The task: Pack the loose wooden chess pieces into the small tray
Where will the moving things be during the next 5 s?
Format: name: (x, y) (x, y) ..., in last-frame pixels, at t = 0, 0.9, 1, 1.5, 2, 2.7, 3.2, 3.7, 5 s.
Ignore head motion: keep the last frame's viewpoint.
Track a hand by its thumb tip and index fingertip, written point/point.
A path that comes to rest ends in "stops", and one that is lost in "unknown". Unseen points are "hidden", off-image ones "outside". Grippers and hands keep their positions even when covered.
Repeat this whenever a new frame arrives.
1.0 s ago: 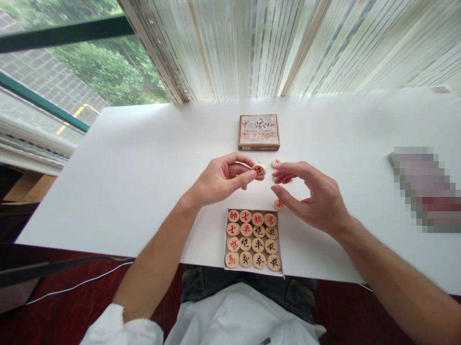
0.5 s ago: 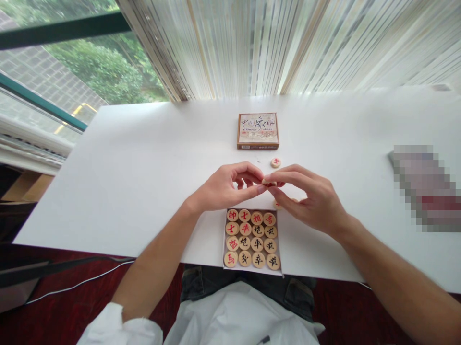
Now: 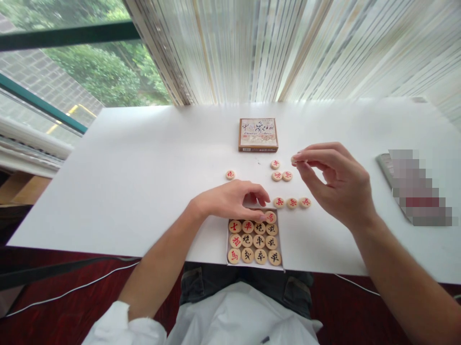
round wooden chess piece with red character: (296, 159) (260, 227) stops
round wooden chess piece with red character: (230, 174) (230, 174) (230, 174) (230, 174) (231, 174) (232, 173) (239, 175) (244, 175) (265, 179)
round wooden chess piece with red character: (287, 176) (287, 176) (287, 176) (287, 176) (287, 176) (287, 176) (287, 176) (287, 176) (269, 181)
left hand: (267, 220)/(269, 206) (262, 217)/(266, 207) (262, 217)/(266, 207) (262, 217)/(266, 206) (239, 168)/(240, 163) (233, 178)/(234, 173) (240, 180)/(244, 174) (244, 180)/(248, 174) (268, 183)/(264, 178)
right hand: (298, 168)/(294, 160) (264, 229)/(259, 230) (266, 235)/(258, 233) (272, 236)/(261, 231) (289, 148)/(282, 151) (290, 161)/(285, 161) (292, 163)/(287, 160) (286, 179)/(287, 174) (270, 188)/(272, 184)

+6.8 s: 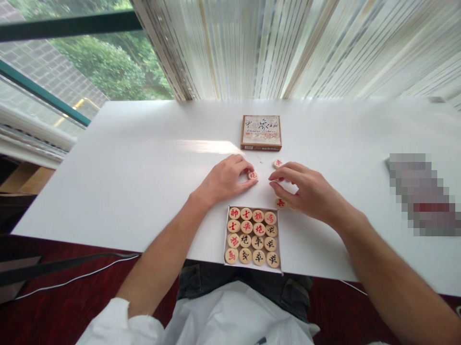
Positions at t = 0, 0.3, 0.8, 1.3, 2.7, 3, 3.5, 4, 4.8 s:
round wooden chess piece with red character: (253, 176) (253, 176) (261, 179) (262, 178) (274, 176) (276, 172) (290, 210) (270, 234) (268, 234)
left hand: (256, 179)/(253, 174) (257, 180)/(254, 174) (265, 189)/(265, 177) (267, 188)/(268, 174) (253, 191)/(255, 180) (238, 226)/(239, 199) (235, 232)/(241, 215) (233, 231)/(240, 221) (234, 237)/(251, 228)
right hand: (275, 184)/(270, 183) (274, 183)/(269, 180) (269, 186)/(262, 183) (269, 185)/(263, 182) (272, 182)/(273, 177) (274, 176)/(276, 174) (292, 223)/(285, 216) (269, 246)/(273, 232) (273, 242)/(270, 234)

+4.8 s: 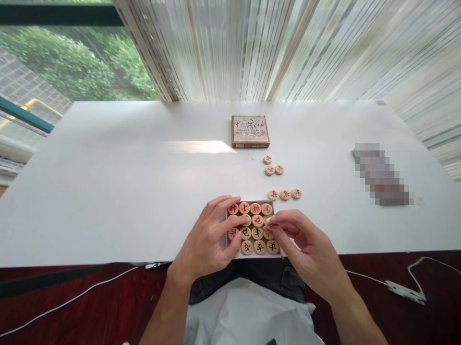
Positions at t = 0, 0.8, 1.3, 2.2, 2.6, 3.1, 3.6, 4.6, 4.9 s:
round wooden chess piece with red character: (269, 222) (258, 233) (243, 231) stops
left hand: (235, 231)/(252, 220) (235, 232)/(246, 219) (238, 239)/(240, 228) (233, 230)/(242, 226) (235, 231)/(243, 228) (234, 231)/(242, 228) (234, 231)/(240, 231) (233, 226)/(236, 226) (230, 216)/(233, 215)
right hand: (274, 229)/(270, 223) (266, 232)/(260, 227) (245, 240)/(240, 227) (254, 239)/(251, 238) (249, 236)/(248, 239) (252, 235)/(249, 238) (252, 242)/(244, 240) (297, 226)/(293, 222) (306, 208)/(306, 198)

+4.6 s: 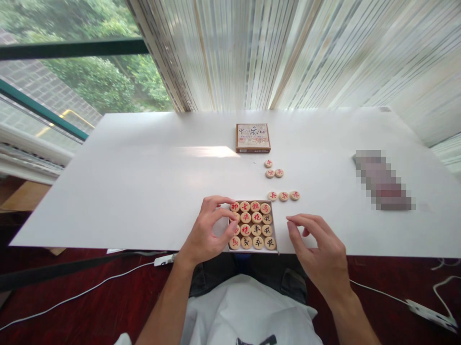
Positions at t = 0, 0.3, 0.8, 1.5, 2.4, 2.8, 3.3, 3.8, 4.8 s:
round wooden chess piece with red character: (295, 196) (295, 196) (295, 196) (279, 203) (237, 216) (234, 213) (232, 209) (231, 207) (236, 212)
left hand: (233, 221)/(236, 221) (231, 212)/(234, 212) (229, 211)/(233, 210) (227, 210)/(231, 208) (236, 216)/(234, 213) (230, 213)/(230, 211) (229, 210)/(229, 205) (233, 215)/(230, 202) (237, 219)/(237, 206)
right hand: (292, 224)/(289, 220) (303, 209)/(303, 199) (296, 197)/(295, 190) (280, 210)/(282, 197) (259, 225)/(256, 211) (270, 211)/(266, 203) (270, 212)/(266, 205) (272, 211)/(267, 205) (279, 212)/(274, 206)

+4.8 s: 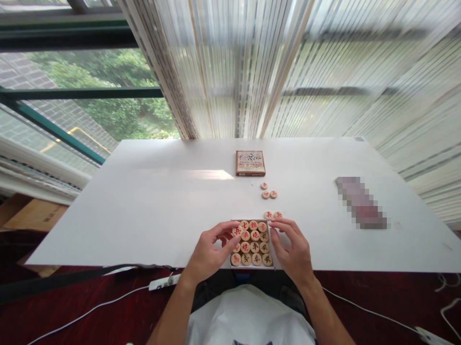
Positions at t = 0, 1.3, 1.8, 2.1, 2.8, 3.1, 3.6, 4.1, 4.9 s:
round wooden chess piece with red character: (237, 231) (250, 236) (263, 232) (283, 223) (280, 225) (276, 231) (264, 235) stops
left hand: (238, 238)/(238, 225) (246, 243)/(248, 228) (251, 244)/(253, 230) (256, 240)/(259, 227) (257, 237)/(260, 225) (258, 237)/(261, 227) (257, 236)/(262, 228) (256, 235)/(261, 228) (246, 233)/(250, 222)
right hand: (273, 230)/(269, 226) (255, 243)/(251, 234) (268, 238)/(265, 232) (286, 227)/(285, 221) (279, 230)/(280, 224) (277, 233)/(276, 230) (269, 235)/(266, 234) (267, 234)/(265, 232) (266, 235)/(262, 225)

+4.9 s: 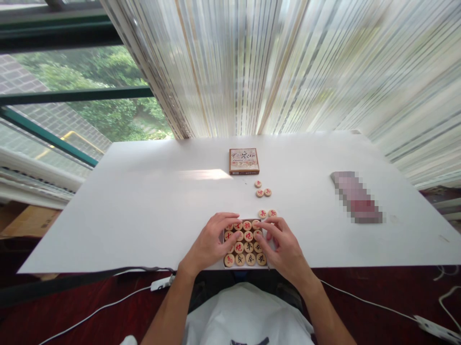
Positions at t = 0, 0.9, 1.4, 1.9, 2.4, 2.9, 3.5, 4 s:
round wooden chess piece with red character: (258, 184) (258, 184) (258, 184) (258, 184) (258, 185) (253, 195) (242, 224) (246, 227)
left hand: (239, 233)/(243, 222) (238, 239)/(242, 225) (236, 234)/(239, 223) (234, 232)/(239, 224) (235, 232)/(238, 224) (234, 230)/(238, 223) (240, 223)/(240, 219) (242, 225)/(242, 224)
right hand: (260, 235)/(255, 224) (258, 235)/(254, 227) (284, 211)/(280, 206) (268, 189)/(264, 185) (256, 183)/(258, 184) (253, 199)/(250, 192) (244, 229)/(239, 222) (248, 235)/(244, 227)

